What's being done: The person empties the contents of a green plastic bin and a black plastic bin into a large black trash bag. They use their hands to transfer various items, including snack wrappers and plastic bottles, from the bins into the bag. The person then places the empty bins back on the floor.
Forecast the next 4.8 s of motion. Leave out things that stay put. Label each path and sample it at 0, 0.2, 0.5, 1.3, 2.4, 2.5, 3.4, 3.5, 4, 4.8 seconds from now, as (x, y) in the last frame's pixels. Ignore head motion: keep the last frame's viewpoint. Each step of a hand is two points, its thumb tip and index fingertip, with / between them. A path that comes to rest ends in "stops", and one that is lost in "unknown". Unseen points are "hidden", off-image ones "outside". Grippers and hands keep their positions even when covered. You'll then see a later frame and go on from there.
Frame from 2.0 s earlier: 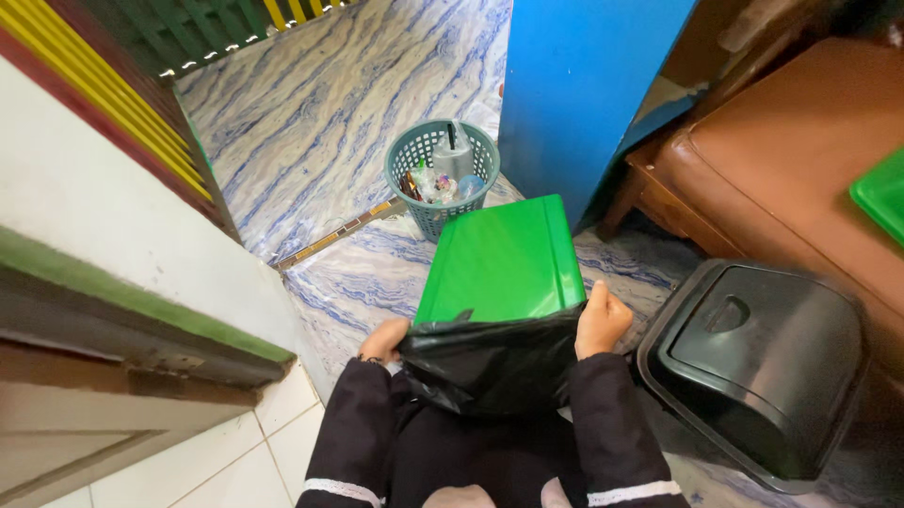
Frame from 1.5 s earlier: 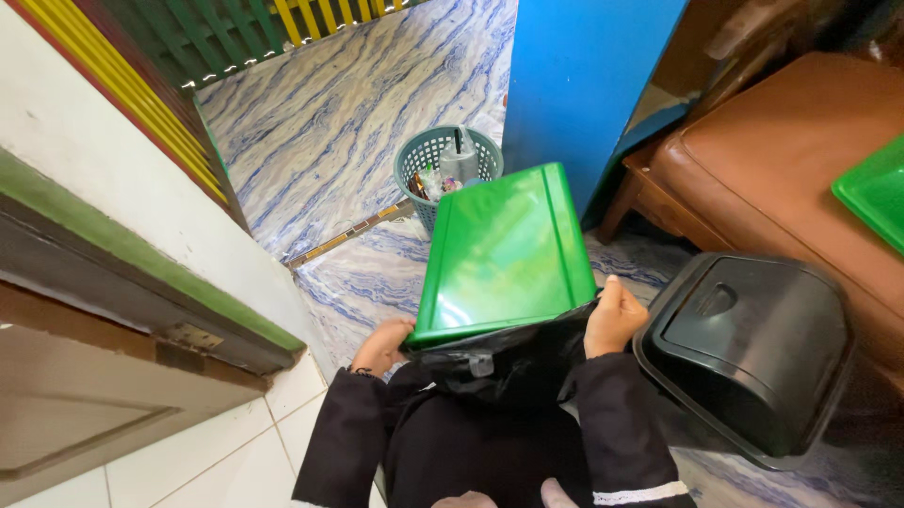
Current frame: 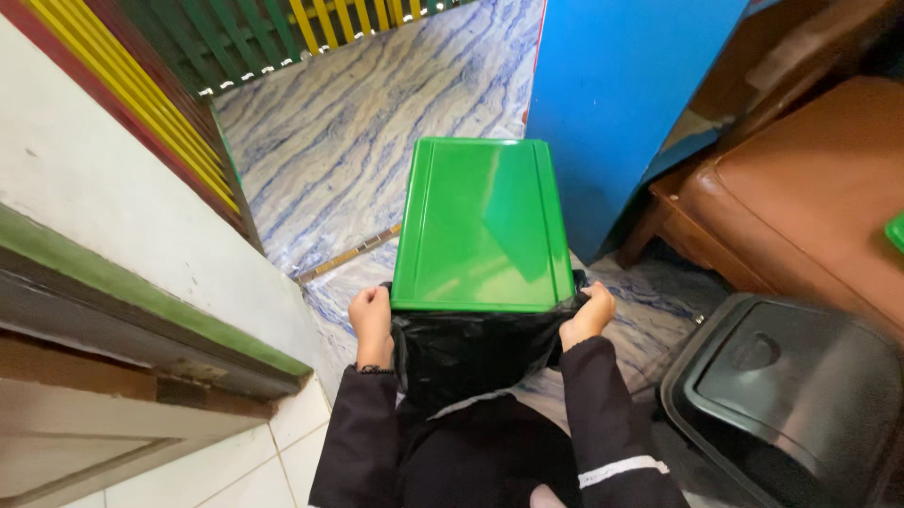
green plastic bin: (482, 226) (481, 230) (478, 238) (472, 251) (548, 200) (551, 208) (555, 247) (549, 240) (568, 263) (559, 204)
black trash bag: (473, 353) (469, 361) (469, 367) (471, 383) (484, 362) (479, 370) (492, 381) (493, 384) stops
left hand: (382, 288)/(385, 292) (382, 296)/(379, 293) (380, 312)/(382, 310) (379, 327)/(386, 314) (390, 278)/(403, 278) (394, 277)/(411, 277) (396, 302)/(404, 305) (395, 301)/(406, 305) (392, 299)/(402, 298) (382, 272)/(409, 286)
right hand: (594, 289)/(595, 283) (581, 303)/(577, 306) (575, 316)/(566, 307) (567, 334)/(572, 334) (610, 332)/(599, 303) (603, 338)/(599, 316) (615, 317)/(599, 312) (616, 317)/(599, 313) (617, 321)/(599, 315) (635, 307)/(617, 299)

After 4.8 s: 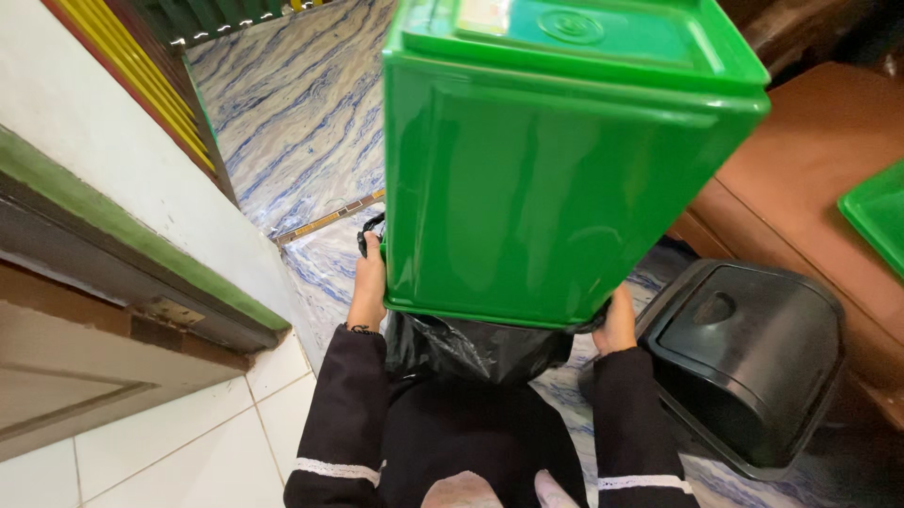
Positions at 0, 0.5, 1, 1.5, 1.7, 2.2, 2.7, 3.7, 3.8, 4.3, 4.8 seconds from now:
green plastic bin: (544, 169) (524, 158) (513, 163) (519, 199) (522, 202) (506, 229) (498, 232) (517, 211) (534, 222) stops
black trash bag: (477, 349) (485, 343) (490, 339) (498, 346) (504, 353) (513, 358) (506, 339) (513, 316) (516, 326) (509, 321) (505, 322)
left hand: (368, 233)/(395, 250) (377, 252)/(384, 234) (376, 243)/(388, 249) (390, 242)/(400, 252) (397, 249)/(401, 256) (416, 265)/(416, 259) (425, 257)/(423, 251) (445, 228)/(442, 213) (452, 226)/(448, 216) (444, 231)/(441, 214) (433, 242)/(428, 222)
right hand: (613, 272)/(596, 266) (612, 279)/(606, 259) (625, 280)/(610, 280) (645, 288)/(622, 282) (650, 298)/(627, 292) (618, 282)/(628, 282) (599, 275)/(608, 290) (635, 263)/(629, 256) (641, 290)/(633, 284) (623, 286)/(629, 281) (622, 300)/(633, 297)

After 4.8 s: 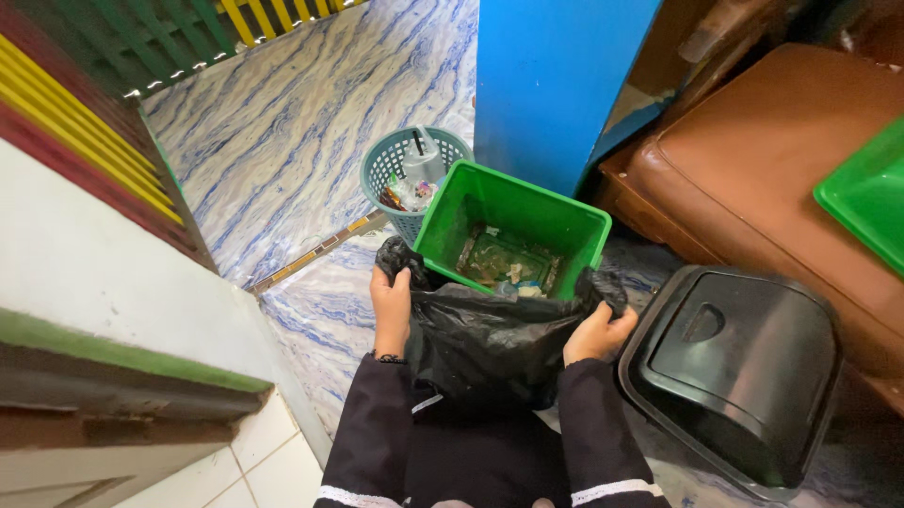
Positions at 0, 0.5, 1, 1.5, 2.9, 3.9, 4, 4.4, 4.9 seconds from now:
green plastic bin: (511, 234) (511, 234) (511, 234) (505, 230) (374, 239) (286, 230) (282, 227) (279, 220) (279, 220)
black trash bag: (490, 343) (474, 355) (469, 361) (455, 358) (381, 370) (348, 348) (351, 347) (371, 314) (436, 300)
left hand: (406, 270)/(398, 250) (383, 284)/(374, 287) (400, 314)/(397, 312) (354, 295)/(362, 286) (274, 313)/(275, 299) (253, 289)/(256, 281) (253, 287)/(257, 280) (276, 296)/(278, 287) (346, 266)/(335, 250)
right hand: (606, 304)/(617, 300) (556, 315)/(556, 287) (558, 317)/(566, 314) (558, 294)/(578, 306) (434, 278)/(432, 289) (323, 305)/(330, 315) (329, 301)/(338, 311) (389, 247)/(388, 254) (494, 215)/(495, 201)

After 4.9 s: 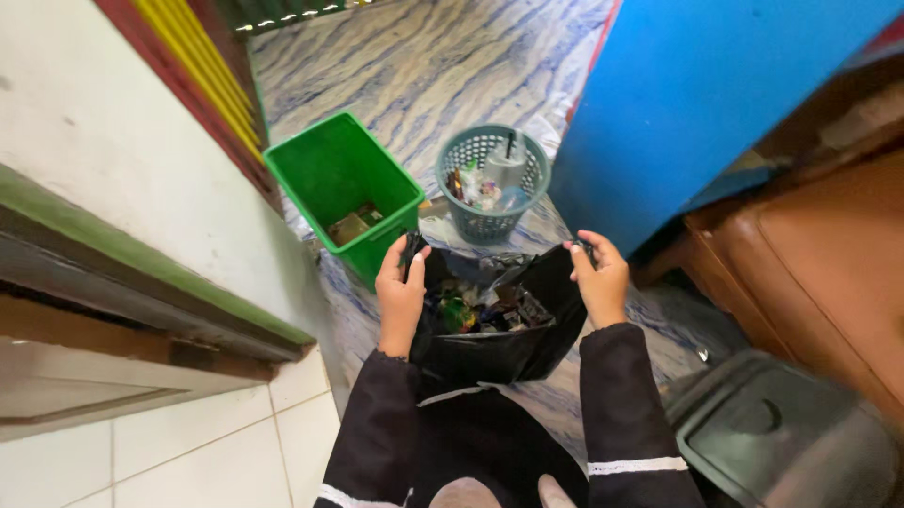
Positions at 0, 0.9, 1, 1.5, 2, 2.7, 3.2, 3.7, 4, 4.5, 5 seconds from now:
black trash bag: (494, 313) (576, 359) (576, 347) (603, 311) (628, 301) (636, 363) (583, 398) (570, 382) (570, 373) (565, 369) (558, 381)
black swing bin lid: (784, 437) (784, 437) (784, 437) (784, 437) (784, 437) (784, 437) (784, 437) (757, 469) (732, 423) (698, 366) (704, 373)
left hand: (418, 258)/(412, 239) (514, 280)/(509, 246) (527, 277)/(524, 242) (607, 235)/(605, 219) (642, 244)/(653, 233) (656, 282)/(678, 258) (614, 309)/(637, 279) (672, 385)/(682, 364) (656, 365)/(647, 347) (617, 326)/(607, 299) (618, 313)/(622, 274)
right hand: (574, 247)/(578, 232) (674, 332)/(695, 310) (673, 317)/(690, 298) (635, 296)/(632, 299) (669, 325)/(665, 324) (721, 429)/(716, 413) (722, 494)/(724, 485) outside outside (802, 441)/(831, 453) (664, 416)/(737, 463)

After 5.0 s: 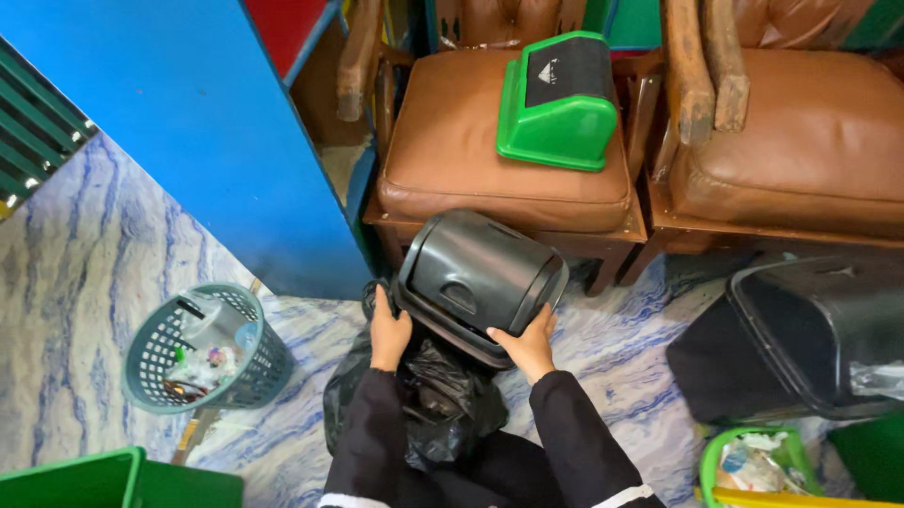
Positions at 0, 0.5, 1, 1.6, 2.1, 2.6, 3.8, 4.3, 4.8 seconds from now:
black trash bag: (421, 398) (414, 385) (410, 393) (414, 389) (414, 393) (415, 391) (386, 374) stops
black swing bin lid: (480, 282) (467, 258) (467, 265) (480, 262) (473, 262) (475, 254) (638, 294) (618, 323) (589, 328)
black plastic bin: hidden (457, 331) (460, 260) stops
left hand: (404, 309)/(378, 285) (406, 322)/(383, 301) (409, 318)/(391, 302) (402, 296)/(400, 286) (392, 298)/(393, 291) (396, 285)/(392, 276) (534, 300)/(510, 274) (549, 326)/(535, 308) (538, 341)/(526, 321)
right hand: (493, 332)/(548, 305) (519, 283)/(546, 255) (521, 295)/(534, 268) (534, 302)/(537, 279) (530, 302)/(547, 269) (527, 302)/(538, 271) (666, 359)/(702, 338) (654, 386)/(676, 367) (612, 381)/(637, 371)

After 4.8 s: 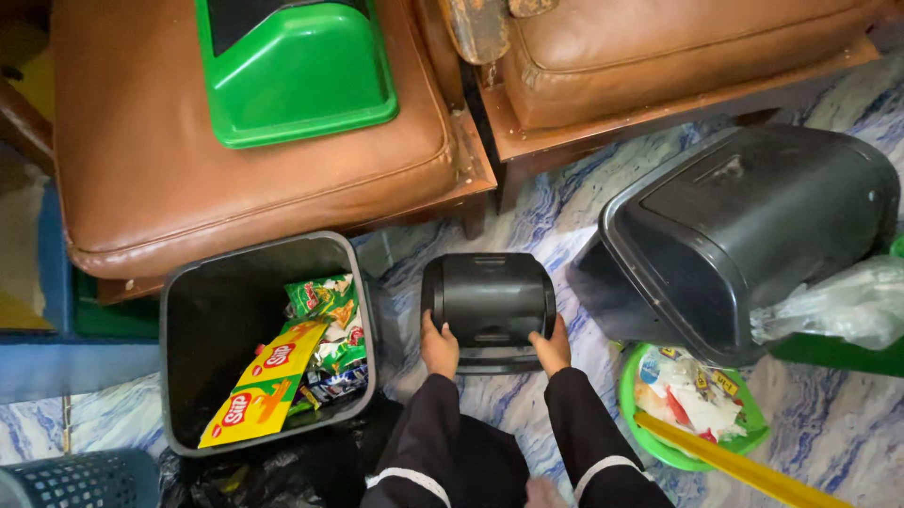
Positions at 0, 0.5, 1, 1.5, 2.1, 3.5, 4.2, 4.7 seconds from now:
black trash bag: (275, 468) (275, 468) (275, 468) (275, 468) (326, 477) (359, 442) (370, 411) (359, 407)
black plastic bin: (268, 343) (268, 343) (268, 343) (268, 343) (268, 343) (268, 343) (297, 314) (295, 307)
left hand: (445, 323)/(425, 307) (444, 324)/(428, 308) (431, 368)/(422, 349) (296, 501)/(285, 488) (264, 461)/(253, 462) (217, 399)/(218, 369) (222, 349)/(227, 347) (233, 348)/(240, 351)
right hand: (531, 331)/(550, 305) (526, 324)/(541, 306) (509, 326)/(511, 308) (378, 456)/(361, 436) (395, 460)/(405, 436) (459, 317)/(441, 274) (407, 284)/(408, 279) (397, 260)/(408, 259)

